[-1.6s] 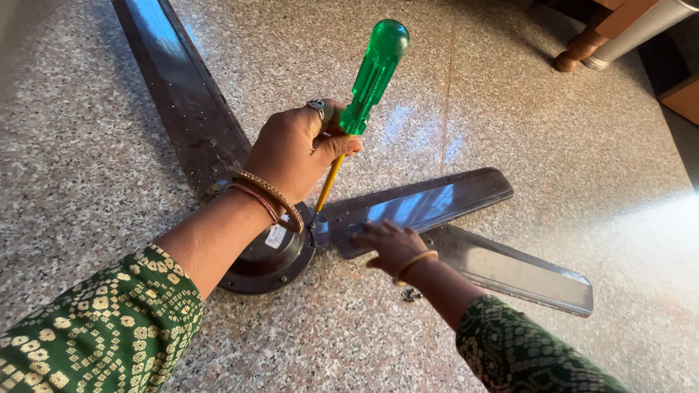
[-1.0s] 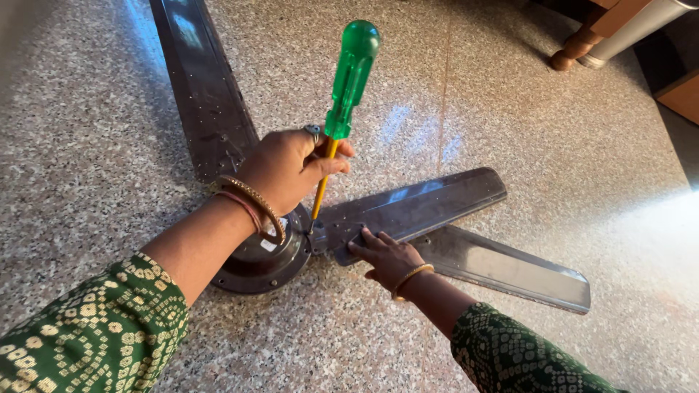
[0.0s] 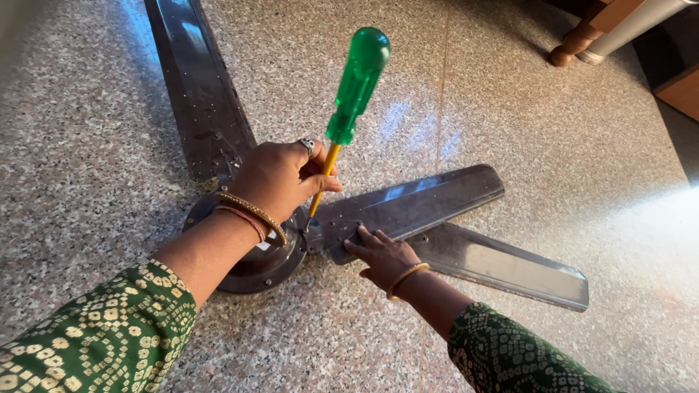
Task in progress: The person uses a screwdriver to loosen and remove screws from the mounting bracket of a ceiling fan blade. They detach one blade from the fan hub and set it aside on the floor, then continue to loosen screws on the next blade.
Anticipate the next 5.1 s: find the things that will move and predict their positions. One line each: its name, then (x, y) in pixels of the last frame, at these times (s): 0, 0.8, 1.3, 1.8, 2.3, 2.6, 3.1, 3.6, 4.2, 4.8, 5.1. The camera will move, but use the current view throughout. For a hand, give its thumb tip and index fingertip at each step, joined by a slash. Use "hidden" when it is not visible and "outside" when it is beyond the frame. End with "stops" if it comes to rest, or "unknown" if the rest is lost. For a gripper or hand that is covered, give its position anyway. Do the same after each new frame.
green-handled screwdriver: (336, 142) (327, 127) (322, 132) (320, 127) (317, 121) (341, 136) (335, 133) (338, 128) (329, 132) (326, 120) (332, 125)
left hand: (341, 186)/(329, 171) (325, 190)/(323, 182) (328, 195)/(316, 182) (319, 189)/(320, 186) (313, 189)/(317, 180) (326, 196)/(318, 189) (329, 200)/(311, 184) (321, 196)/(327, 193) (323, 200)/(325, 192) (320, 196)/(315, 191) (318, 197)/(314, 190)

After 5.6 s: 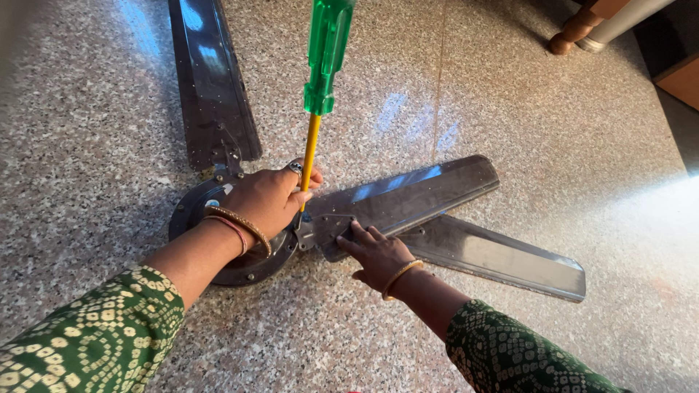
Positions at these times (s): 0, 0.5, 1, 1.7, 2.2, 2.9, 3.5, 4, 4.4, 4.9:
green-handled screwdriver: (316, 116) (305, 116) (331, 136) (342, 150) (343, 138) (335, 142) (308, 117) (326, 150) (302, 177) (306, 177)
left hand: (308, 194)/(315, 181) (310, 196)/(304, 191) (321, 201)/(305, 195) (323, 205)/(315, 182) (320, 198)/(321, 197) (320, 202)/(306, 182) (307, 190)/(290, 173) (281, 178)/(272, 169) (264, 193)/(254, 191) (265, 199)/(255, 196)
right hand: (355, 279)/(338, 239) (355, 280)/(339, 240) (355, 279)/(339, 240) (355, 279)/(338, 240) (355, 279)/(339, 240) (354, 278)/(339, 240) (354, 277)/(338, 239) (345, 268)/(337, 235) (322, 251)/(315, 229) (299, 232)/(300, 223)

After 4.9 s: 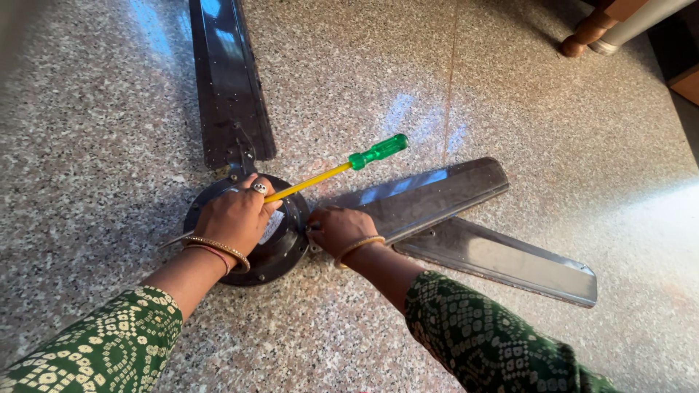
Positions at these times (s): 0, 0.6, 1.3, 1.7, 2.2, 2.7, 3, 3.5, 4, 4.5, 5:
small metal screw: (308, 227) (310, 226) (308, 227) (311, 227) (311, 229) (311, 229) (310, 230) (339, 229) (368, 229) (397, 256) (419, 277)
right hand: (309, 234)/(310, 225) (310, 228)/(311, 225) (314, 235)/(315, 227) (308, 230)/(315, 225) (313, 231)/(309, 225) (305, 233)/(311, 225) (312, 229)/(319, 221) (350, 214)/(340, 216) (378, 223)/(363, 221) (410, 238)/(401, 236) (419, 276)/(421, 269)

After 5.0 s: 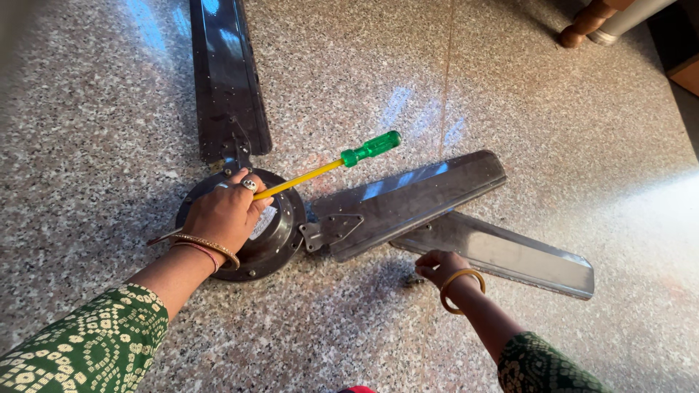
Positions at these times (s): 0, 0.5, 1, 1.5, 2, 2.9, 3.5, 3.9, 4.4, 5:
green-handled screwdriver: (307, 177) (310, 177) (311, 176) (312, 179) (307, 177) (306, 175) (347, 190) (389, 212) (390, 196) (383, 190)
dark brown fan blade: (406, 201) (406, 201) (406, 201) (409, 200) (413, 199) (491, 207) (505, 223) (502, 236) (486, 233) (473, 232)
round fan motor hub with one blade: (240, 225) (242, 224) (242, 224) (243, 223) (241, 225) (242, 225) (244, 211) stops
left hand: (268, 197)/(258, 194) (271, 198)/(261, 195) (272, 198)/(262, 196) (272, 201)/(262, 197) (268, 199)/(259, 195) (269, 197)/(258, 194) (312, 205)/(303, 194) (360, 225)/(352, 221) (368, 222)/(361, 220) (367, 214)/(357, 216)
right hand: (418, 271)/(420, 264) (421, 271)/(428, 265) (401, 237)/(397, 242) (397, 230)/(386, 237) (395, 225)/(399, 229) (453, 223)/(458, 227) (460, 237)/(465, 244) (463, 244)/(468, 250) (447, 250)/(451, 253) (440, 254)/(432, 256)

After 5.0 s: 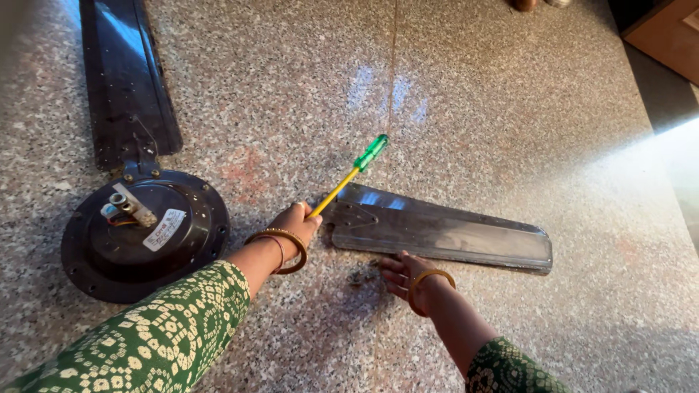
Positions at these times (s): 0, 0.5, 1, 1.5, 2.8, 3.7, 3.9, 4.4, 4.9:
green-handled screwdriver: (336, 190) (317, 186) (300, 183) (316, 177) (339, 183) (285, 212) (283, 214) (292, 215) (306, 199)
dark brown fan blade: (435, 228) (433, 229) (440, 236) (383, 321) stops
round fan motor hub with one blade: (145, 234) (145, 234) (145, 234) (145, 234) (163, 244) (135, 249) (134, 248) (141, 236) (143, 234)
left hand: (320, 218)/(310, 220) (305, 213)/(295, 215) (287, 214)/(276, 216) (289, 225)/(289, 223) (174, 222)/(170, 199) (181, 269)/(110, 173) (170, 275)/(138, 181) (141, 278)/(146, 194) (144, 276)/(148, 201)
right hand: (404, 252)/(396, 254) (399, 234)/(398, 239) (378, 265)/(381, 239) (314, 198)/(307, 184) (322, 215)/(319, 202) (298, 242)/(291, 233) (300, 245)/(292, 236) (309, 247)/(302, 238) (316, 233)/(312, 225)

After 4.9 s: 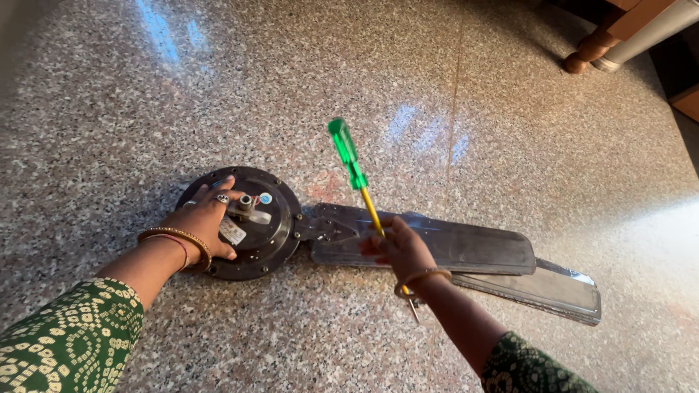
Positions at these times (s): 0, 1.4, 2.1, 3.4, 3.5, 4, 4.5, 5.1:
green-handled screwdriver: (370, 207) (389, 178) (378, 173) (368, 179) (365, 178) (365, 166) (365, 153) (355, 160)
left hand: (232, 259)/(241, 195) (270, 209)/(268, 152) (253, 244)/(262, 190) (246, 247)/(268, 202) (245, 246)/(269, 203) (245, 244)/(268, 203) (241, 232)/(267, 203) (243, 229)/(265, 203)
right hand: (377, 238)/(372, 232) (367, 204)/(372, 200) (348, 192)/(350, 187) (336, 199)/(345, 192) (335, 198)/(343, 191) (331, 181)/(335, 169) (360, 125)/(356, 129) (348, 137)/(344, 139)

